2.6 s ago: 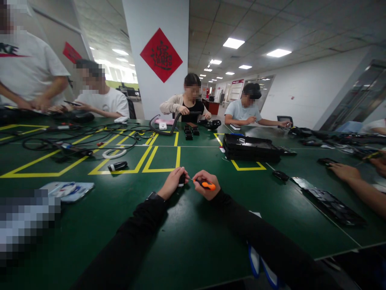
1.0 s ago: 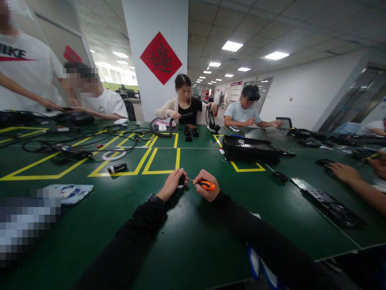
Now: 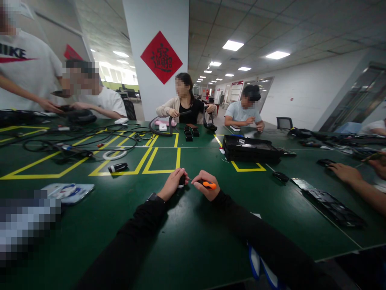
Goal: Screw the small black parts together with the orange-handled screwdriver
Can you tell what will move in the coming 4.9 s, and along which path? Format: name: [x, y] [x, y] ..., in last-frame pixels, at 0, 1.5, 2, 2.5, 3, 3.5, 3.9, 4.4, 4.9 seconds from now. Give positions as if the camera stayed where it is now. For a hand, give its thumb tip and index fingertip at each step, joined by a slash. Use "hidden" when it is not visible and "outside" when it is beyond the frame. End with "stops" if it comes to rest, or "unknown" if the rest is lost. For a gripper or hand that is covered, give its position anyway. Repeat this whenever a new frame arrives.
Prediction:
right hand: [197, 184]/[195, 184] [198, 184]/[198, 181] [200, 180]/[197, 179] [197, 179]/[198, 176] [196, 183]/[193, 178] [197, 182]/[197, 179] [196, 184]/[192, 182] [196, 184]/[195, 184] [197, 183]/[198, 181]

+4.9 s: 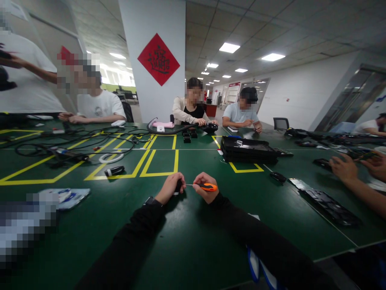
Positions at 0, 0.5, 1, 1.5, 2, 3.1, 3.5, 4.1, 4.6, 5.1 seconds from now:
orange-handled screwdriver: [204, 186] [205, 186] [203, 184] [203, 178] [203, 179] [205, 190] [201, 192] [201, 191] [204, 187] [204, 191]
small black part with white band: [178, 186] [177, 186] [175, 184] [172, 180] [175, 180] [181, 183] stops

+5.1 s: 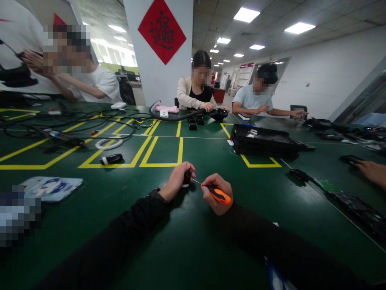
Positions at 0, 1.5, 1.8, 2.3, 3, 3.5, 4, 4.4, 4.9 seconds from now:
orange-handled screwdriver: [216, 193] [217, 192] [217, 191] [218, 191] [216, 191] [217, 193] [221, 190] [221, 192] [226, 186]
right hand: [205, 189]/[205, 187] [205, 189]/[201, 188] [205, 189]/[203, 184] [205, 188]/[204, 182] [205, 190]/[203, 185] [204, 192]/[200, 189] [205, 184]/[204, 178] [206, 187]/[205, 183] [212, 181]/[210, 180]

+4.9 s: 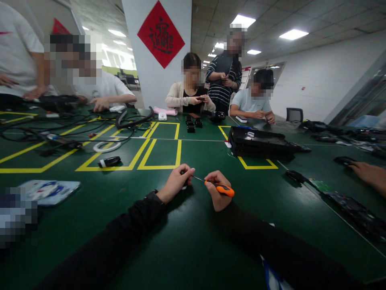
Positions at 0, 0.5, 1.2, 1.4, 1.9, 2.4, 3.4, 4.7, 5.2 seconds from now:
orange-handled screwdriver: [220, 188] [217, 177] [205, 186] [202, 184] [200, 192] stops
small black part with white band: [184, 179] [190, 183] [188, 180] [185, 178] [191, 176] [199, 185] [197, 175] [207, 177] [286, 185]
left hand: [194, 170]/[192, 175] [197, 183]/[196, 182] [195, 181]/[195, 178] [186, 169]/[193, 168] [185, 165]/[191, 161] [196, 173]/[201, 169] [195, 173]/[195, 165] [193, 186]/[191, 188] [187, 181]/[187, 179]
right hand: [209, 183]/[207, 182] [214, 172]/[213, 173] [200, 190]/[200, 182] [200, 187]/[200, 178] [194, 193]/[197, 171] [195, 195]/[196, 172] [199, 185]/[202, 168] [206, 179]/[206, 171] [278, 183]/[281, 176]

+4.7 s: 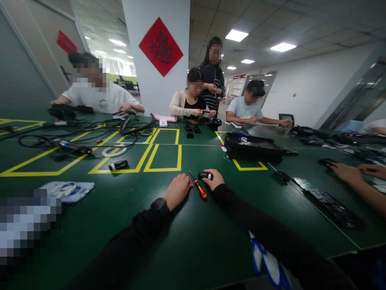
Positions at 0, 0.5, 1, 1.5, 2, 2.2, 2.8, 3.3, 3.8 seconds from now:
small black part with white band: [206, 176] [271, 183] [280, 190] [276, 184] [269, 181] [269, 182] [273, 183] [281, 180] [284, 182]
left hand: [194, 185]/[192, 186] [189, 180]/[189, 178] [189, 179]/[190, 178] [190, 180]/[190, 178] [189, 179]/[190, 178] [189, 180]/[190, 178] [189, 179]/[190, 178] [190, 181]/[192, 178] [207, 191]/[210, 182]
right hand: [205, 179]/[205, 172] [266, 182]/[269, 176] [286, 190]/[276, 182] [276, 186]/[276, 179] [266, 182]/[266, 176] [266, 182]/[265, 176] [267, 182]/[270, 174] [281, 184]/[280, 174] [215, 193]/[211, 191]

